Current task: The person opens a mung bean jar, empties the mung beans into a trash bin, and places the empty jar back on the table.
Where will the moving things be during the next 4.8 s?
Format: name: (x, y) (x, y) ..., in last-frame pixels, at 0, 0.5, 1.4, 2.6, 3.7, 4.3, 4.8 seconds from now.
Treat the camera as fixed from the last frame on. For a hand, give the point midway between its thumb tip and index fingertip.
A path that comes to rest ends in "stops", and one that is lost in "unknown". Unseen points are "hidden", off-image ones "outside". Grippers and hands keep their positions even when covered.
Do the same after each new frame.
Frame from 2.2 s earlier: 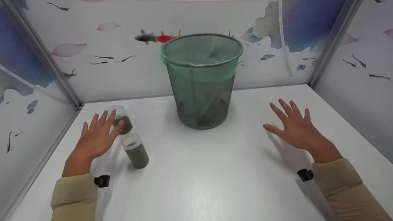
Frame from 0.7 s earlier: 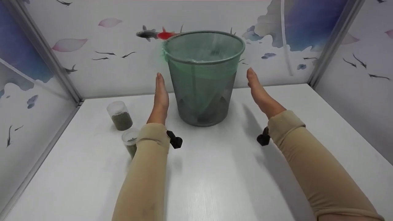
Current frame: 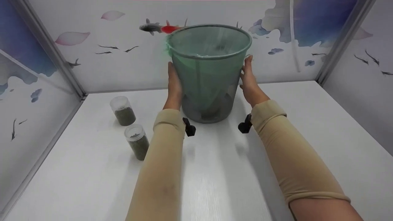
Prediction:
mesh trash bin with green liner: (208, 74) (208, 74) (210, 77) (211, 88) (213, 96) stops
left hand: (172, 63) (174, 60) (174, 64) (174, 75) (174, 84) (174, 85) (162, 79)
right hand: (250, 59) (249, 58) (252, 61) (254, 71) (256, 83) stops

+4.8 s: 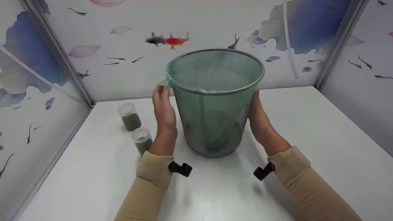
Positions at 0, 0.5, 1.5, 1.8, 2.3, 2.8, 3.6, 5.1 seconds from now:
clear jar of mung beans: (143, 142) (143, 142) (146, 147) (154, 149) (177, 155) (209, 161) (212, 169) (213, 169)
translucent jar lid: (141, 134) (141, 134) (142, 136) (150, 138) (174, 143) (209, 148) (212, 156) (213, 157)
left hand: (167, 85) (128, 111) (153, 143) (161, 145) (185, 150) (217, 156) (226, 164) (226, 167)

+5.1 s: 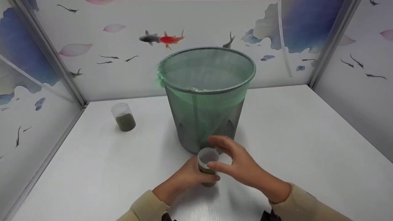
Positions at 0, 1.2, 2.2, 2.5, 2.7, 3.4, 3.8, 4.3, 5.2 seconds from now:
right hand: (212, 150) (201, 158) (201, 161) (202, 157) (204, 157) stops

